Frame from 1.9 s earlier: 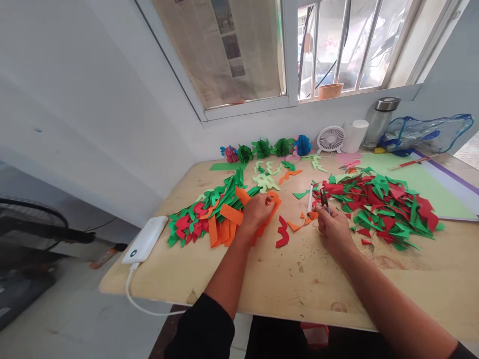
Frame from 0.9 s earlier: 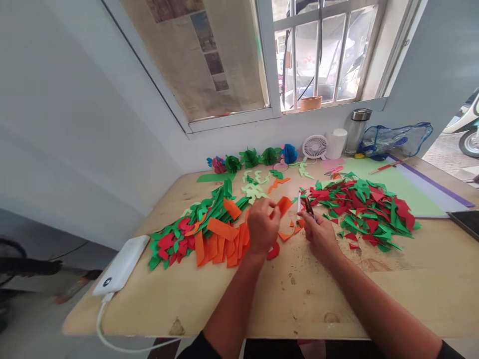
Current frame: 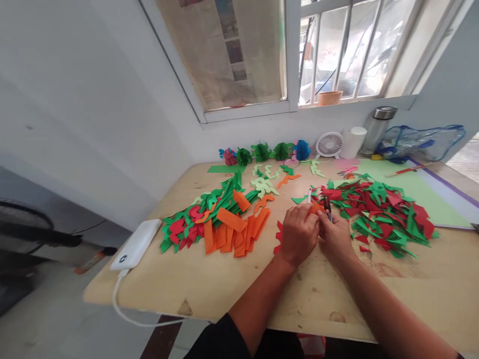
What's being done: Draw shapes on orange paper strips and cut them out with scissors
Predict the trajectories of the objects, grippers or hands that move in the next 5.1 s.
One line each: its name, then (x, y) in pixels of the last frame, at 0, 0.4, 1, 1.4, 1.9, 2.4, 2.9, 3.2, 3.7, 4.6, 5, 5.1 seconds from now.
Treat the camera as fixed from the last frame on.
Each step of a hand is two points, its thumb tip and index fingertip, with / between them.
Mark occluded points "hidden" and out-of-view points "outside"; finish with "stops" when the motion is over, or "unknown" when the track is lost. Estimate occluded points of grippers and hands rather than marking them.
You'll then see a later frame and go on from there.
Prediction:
small black scissors: (328, 208) (331, 207) (328, 207) (322, 207) (324, 208) (314, 218) (302, 221) stops
folded orange paper strip: (316, 208) (312, 223) (311, 215) (301, 207) (298, 210) (282, 199) stops
left hand: (316, 222)/(319, 222) (310, 219)/(311, 220) (310, 221)/(307, 226) (302, 214)/(298, 217) (307, 220)/(306, 224) (293, 205)/(291, 209) (294, 203)/(292, 207) (297, 204)/(294, 209) (297, 205)/(297, 209) stops
right hand: (317, 210)/(324, 222) (319, 209)/(328, 221) (315, 209)/(318, 215) (312, 209)/(320, 222) (311, 210)/(317, 217) (314, 209)/(306, 221) (303, 215)/(298, 231) (305, 215)/(300, 228) stops

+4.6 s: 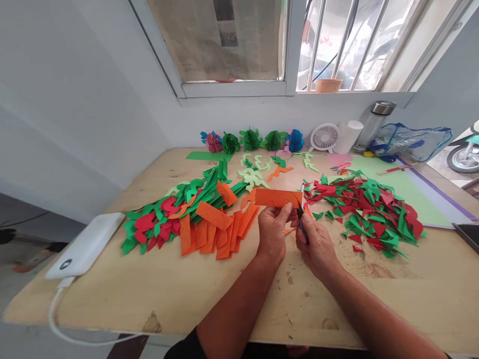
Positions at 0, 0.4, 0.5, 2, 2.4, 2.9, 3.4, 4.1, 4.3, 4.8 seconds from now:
left hand: (296, 203)/(293, 206) (296, 203)/(295, 208) (296, 203)/(295, 208) (299, 205)/(295, 217) (299, 205)/(295, 214) (300, 207)/(295, 216) (299, 205)/(295, 215) (294, 208)/(293, 209) stops

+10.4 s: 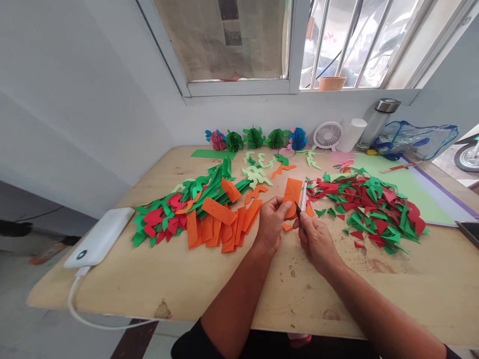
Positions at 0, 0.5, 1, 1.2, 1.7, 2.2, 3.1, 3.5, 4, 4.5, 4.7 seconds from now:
small black scissors: (299, 212) (298, 212) (298, 212) (298, 212) (298, 212) (297, 212) (305, 227) stops
left hand: (293, 203)/(289, 208) (292, 203)/(289, 208) (293, 204)/(288, 210) (293, 204)/(287, 210) (291, 200)/(287, 206) (289, 199)/(286, 206) (299, 205)/(298, 208) (303, 208)/(296, 216) (303, 207)/(297, 218) (301, 204)/(299, 211) (302, 205)/(300, 213)

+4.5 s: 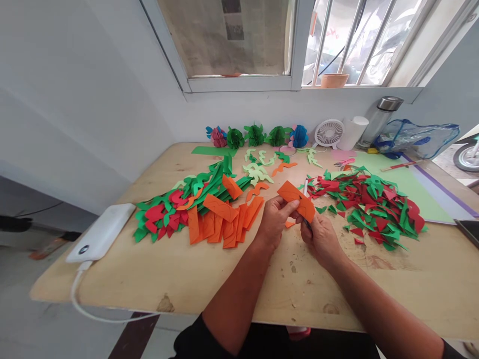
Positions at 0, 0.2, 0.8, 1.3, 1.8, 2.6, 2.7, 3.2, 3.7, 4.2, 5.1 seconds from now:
small black scissors: (308, 224) (308, 223) (306, 221) (305, 220) (306, 220) (306, 220) (306, 220) (306, 220) (306, 221) (307, 224) (302, 203)
right hand: (306, 208)/(299, 223) (305, 209)/(300, 223) (305, 209)/(301, 224) (304, 210)/(301, 225) (304, 210)/(301, 224) (305, 210)/(301, 225) (305, 210)/(301, 224) (305, 210)/(301, 225) (303, 210)/(301, 225) (302, 211)/(300, 223) (303, 208)/(309, 231)

